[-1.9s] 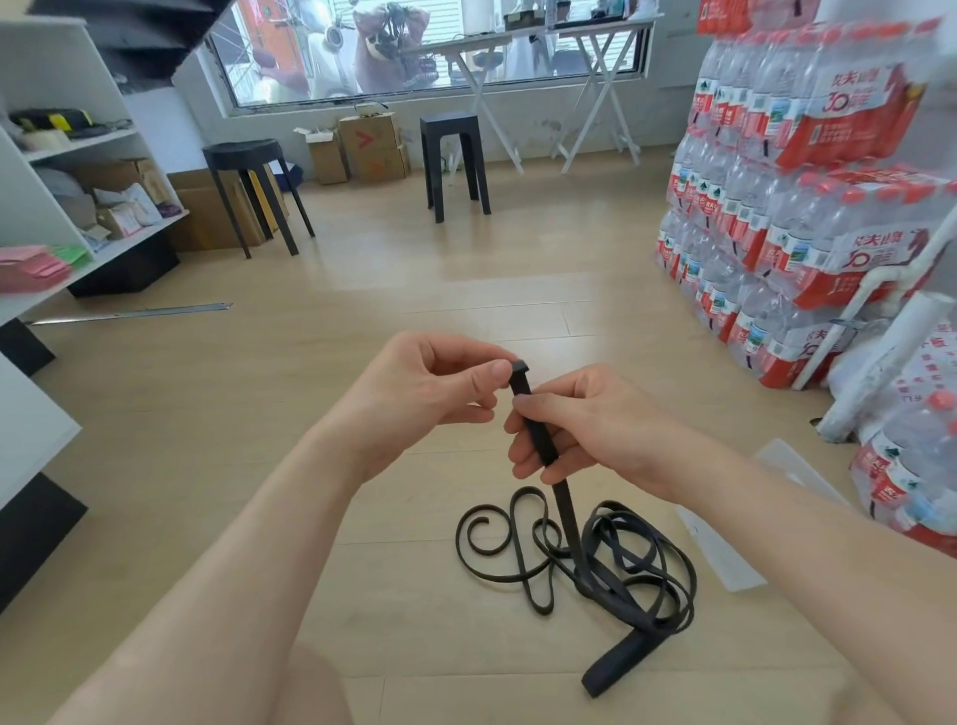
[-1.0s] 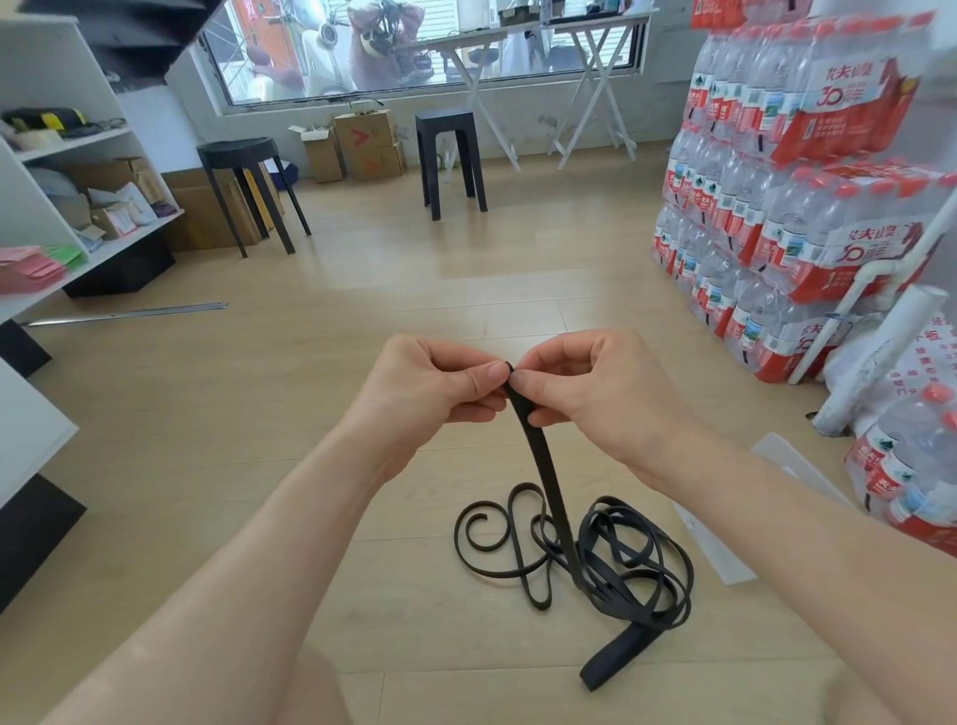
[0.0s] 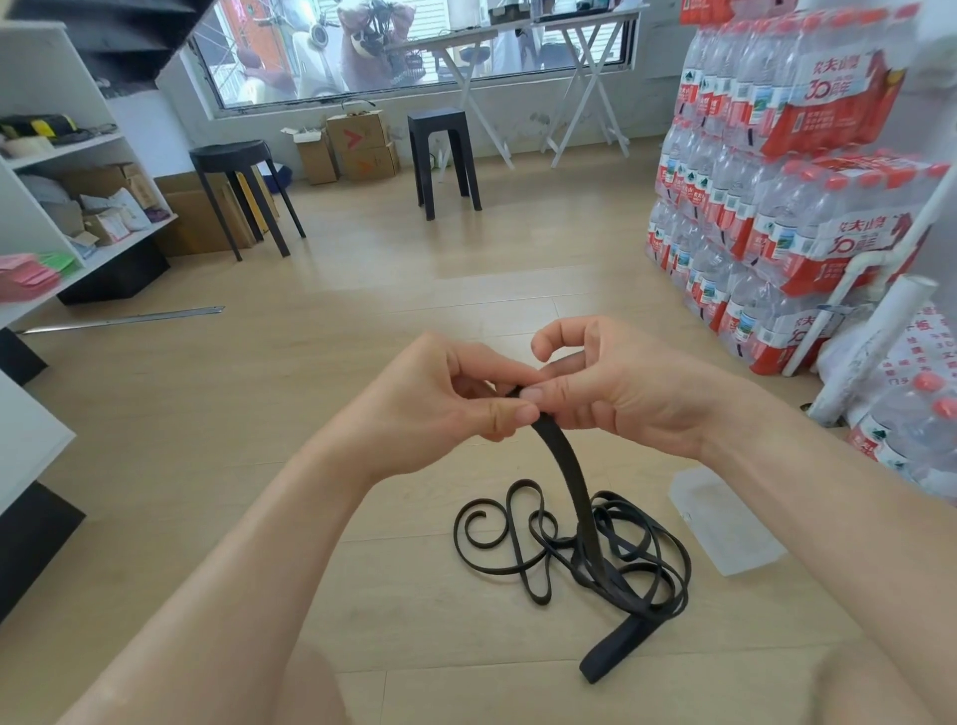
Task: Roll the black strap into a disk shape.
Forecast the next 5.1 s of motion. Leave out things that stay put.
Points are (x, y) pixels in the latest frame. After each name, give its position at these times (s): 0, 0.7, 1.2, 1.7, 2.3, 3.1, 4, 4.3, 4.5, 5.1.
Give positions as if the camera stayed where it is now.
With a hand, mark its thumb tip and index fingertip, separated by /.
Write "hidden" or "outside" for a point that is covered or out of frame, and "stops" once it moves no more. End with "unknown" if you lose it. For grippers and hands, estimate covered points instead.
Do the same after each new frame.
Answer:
black strap: (541, 420) (537, 428) (507, 395) (506, 389) (501, 379) (510, 378) (514, 388) (504, 391) (502, 398) (517, 364)
left hand: (537, 418)/(552, 388) (516, 420)/(530, 401) (506, 413)/(518, 389) (520, 412)/(515, 383) (509, 391)/(528, 372) (519, 399)/(525, 373) (517, 410)/(527, 385) (500, 407)/(515, 385) (505, 413)/(526, 401) (514, 374)/(527, 363)
right hand: (525, 407)/(530, 359) (499, 410)/(498, 421) (510, 390)/(505, 420) (505, 398)/(505, 412) (498, 380)/(512, 415) (514, 385)/(501, 411) (519, 382)/(504, 423) (509, 378)/(509, 423) (500, 399)/(507, 425) (519, 386)/(506, 392)

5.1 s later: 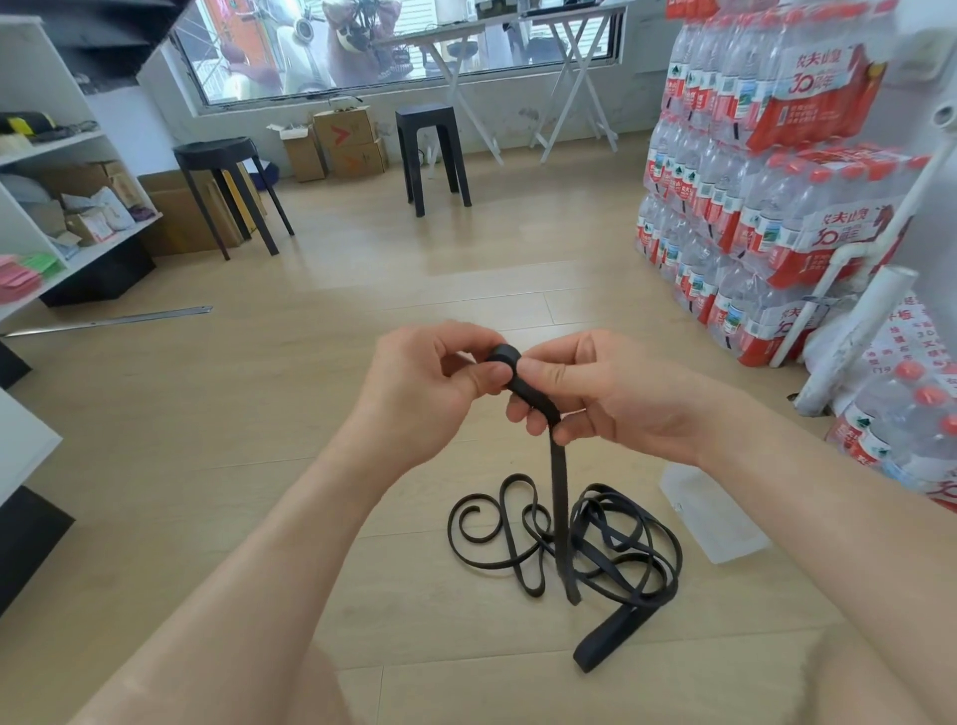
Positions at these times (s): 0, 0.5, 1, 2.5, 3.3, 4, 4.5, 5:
black strap: (505, 357) (486, 382) (500, 358) (496, 342) (495, 326) (496, 353) (484, 349) (487, 349)
left hand: (503, 367)/(516, 357) (489, 380)/(499, 386) (514, 372)/(524, 341) (492, 356)/(503, 339) (489, 321)/(494, 328) (509, 381)/(520, 331) (523, 382)/(485, 326) (513, 380)/(485, 337)
right hand: (507, 380)/(495, 386) (495, 391)/(476, 367) (508, 364)/(502, 359) (526, 368)/(502, 347) (489, 339)/(491, 335) (515, 388)/(493, 364) (524, 372)/(485, 381) (485, 364)/(483, 381)

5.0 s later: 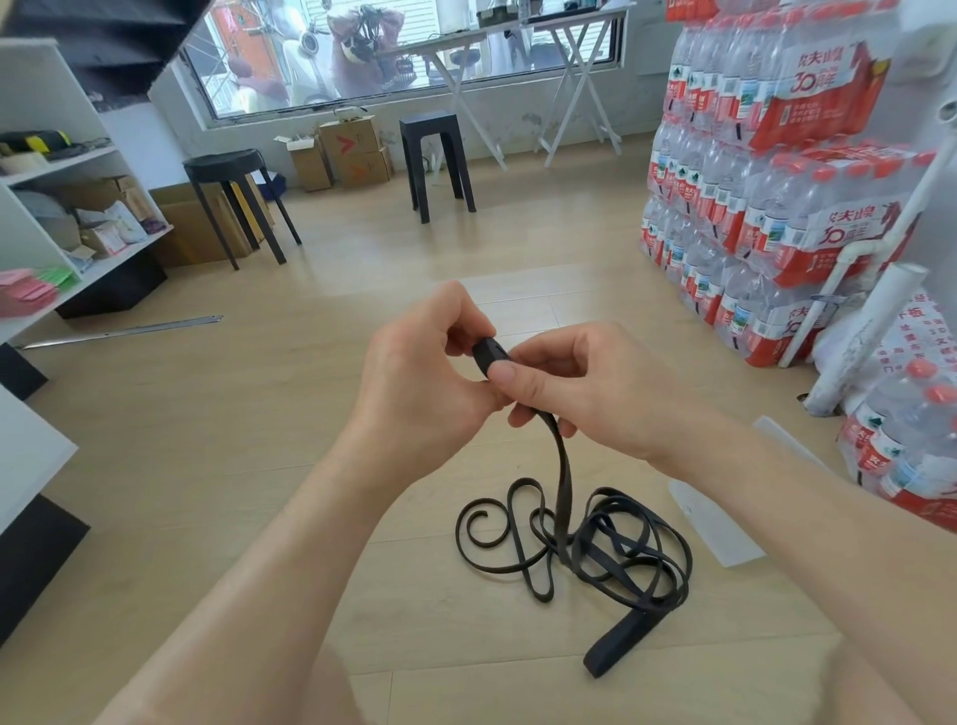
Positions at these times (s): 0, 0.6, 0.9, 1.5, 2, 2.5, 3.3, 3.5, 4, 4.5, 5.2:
black strap: (489, 354) (497, 354) (487, 361) (509, 345) (497, 373) (510, 355) (514, 367) (520, 357) (510, 378) (525, 361) (511, 370)
left hand: (515, 384)/(487, 342) (508, 366)/(508, 350) (492, 385)/(502, 362) (530, 372)/(539, 350) (498, 396)/(510, 374) (532, 382)/(527, 366) (523, 392)/(526, 360) (537, 384)/(540, 359) (506, 394)/(525, 379) (536, 387)/(537, 363) (496, 380)/(518, 367)
right hand: (486, 369)/(485, 386) (510, 356)/(493, 405) (513, 391)/(511, 419) (519, 341)/(503, 388) (511, 353)/(511, 423) (520, 354)/(504, 400) (526, 369)/(515, 412) (532, 366)/(513, 397) (521, 358)/(514, 423) (539, 355)/(515, 402) (527, 346)/(527, 420)

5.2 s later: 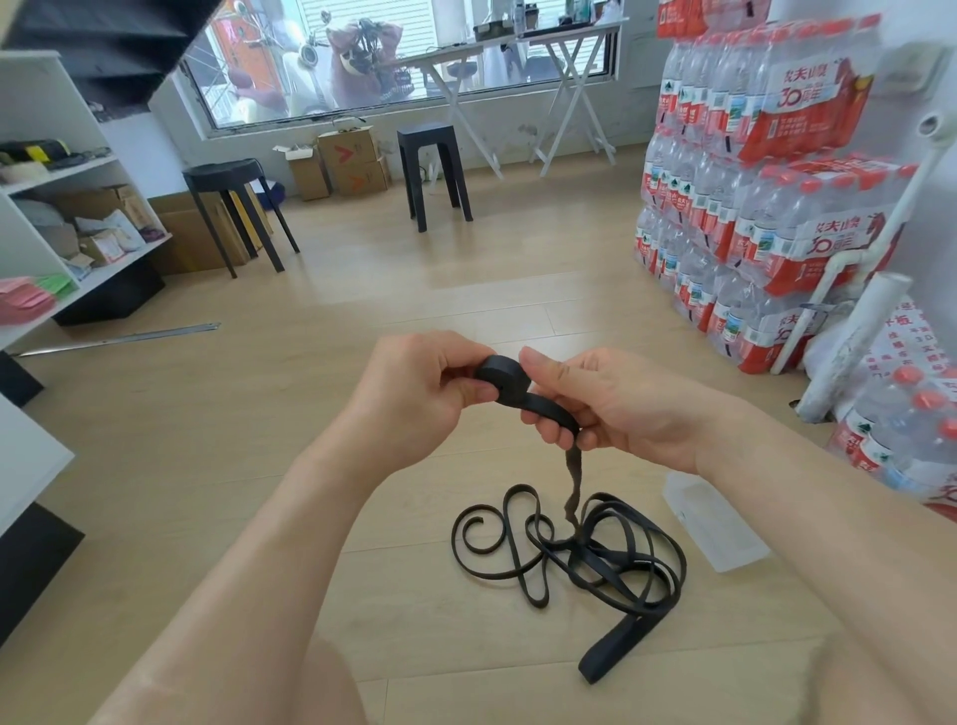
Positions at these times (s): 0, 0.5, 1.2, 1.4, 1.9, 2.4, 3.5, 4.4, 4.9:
black strap: (502, 377) (511, 354) (493, 363) (501, 378) (514, 352) (498, 358) (483, 397) (510, 372) (512, 356)
left hand: (488, 387)/(509, 373) (521, 375)/(525, 356) (484, 376)/(499, 359) (488, 388)/(506, 378) (529, 371)/(527, 353) (487, 378)/(507, 354) (469, 400)/(486, 395) (517, 385)/(519, 359) (508, 358)/(501, 335)
right hand: (517, 354)/(518, 425) (523, 359)/(508, 400) (521, 363)/(509, 420) (516, 357)/(507, 424) (524, 357)/(504, 392) (522, 369)/(501, 409) (499, 415)/(472, 353) (536, 391)/(532, 409) (540, 367)/(522, 384)

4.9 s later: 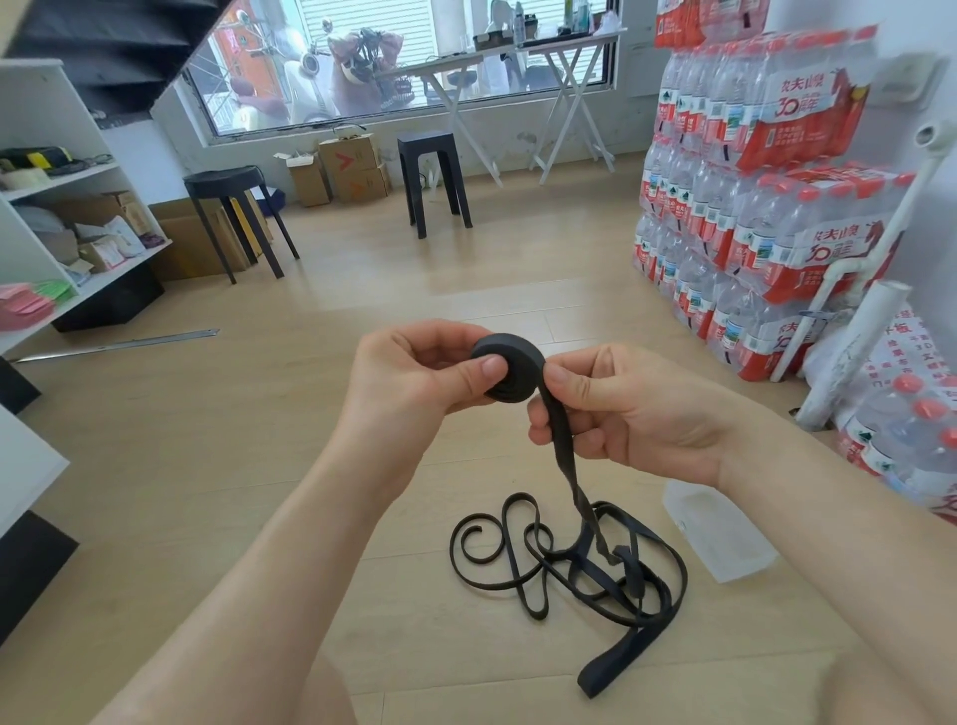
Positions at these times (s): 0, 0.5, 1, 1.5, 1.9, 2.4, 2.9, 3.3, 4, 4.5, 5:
black strap: (510, 366) (518, 362) (512, 402) (496, 354) (513, 356) (514, 387) (502, 391) (501, 378) (511, 356) (515, 412) (510, 383)
left hand: (505, 369)/(499, 345) (523, 366)/(516, 327) (502, 393)/(523, 370) (477, 354)/(479, 325) (511, 358)/(508, 328) (490, 377)/(537, 334) (494, 383)/(510, 371) (488, 361)/(496, 343) (486, 340)/(488, 330) (508, 399)/(529, 385) (486, 378)/(500, 361)
right hand: (538, 378)/(520, 395) (537, 361)/(507, 393) (525, 369)/(512, 436) (531, 377)/(521, 411) (538, 376)/(501, 389) (524, 392)/(514, 420) (524, 413)/(516, 430) (534, 383)/(530, 391) (528, 351)/(526, 345) (526, 399)/(518, 395) (522, 379)/(524, 368)

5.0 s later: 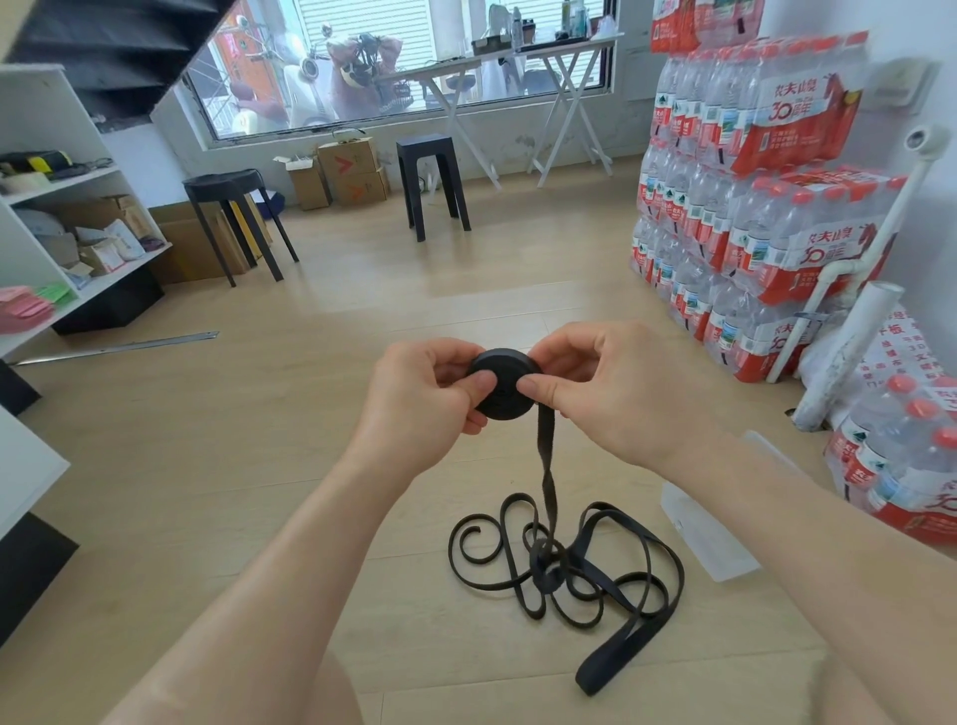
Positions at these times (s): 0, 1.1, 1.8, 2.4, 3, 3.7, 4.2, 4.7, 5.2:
black strap: (505, 383) (509, 397) (500, 374) (518, 424) (498, 374) (485, 367) (529, 386) (518, 386) (526, 392)
left hand: (483, 378)/(496, 361) (501, 398)/(516, 379) (492, 376)/(488, 353) (517, 414)/(526, 401) (478, 370)/(486, 351) (465, 363)/(466, 347) (539, 438)/(548, 331) (562, 441)/(530, 341) (575, 457)/(553, 338)
right hand: (518, 378)/(519, 368) (517, 395)/(513, 361) (511, 384)/(515, 354) (526, 421)/(522, 384) (509, 384)/(505, 355) (506, 372)/(494, 341) (548, 386)/(535, 361) (549, 395)/(541, 385) (542, 389)/(517, 375)

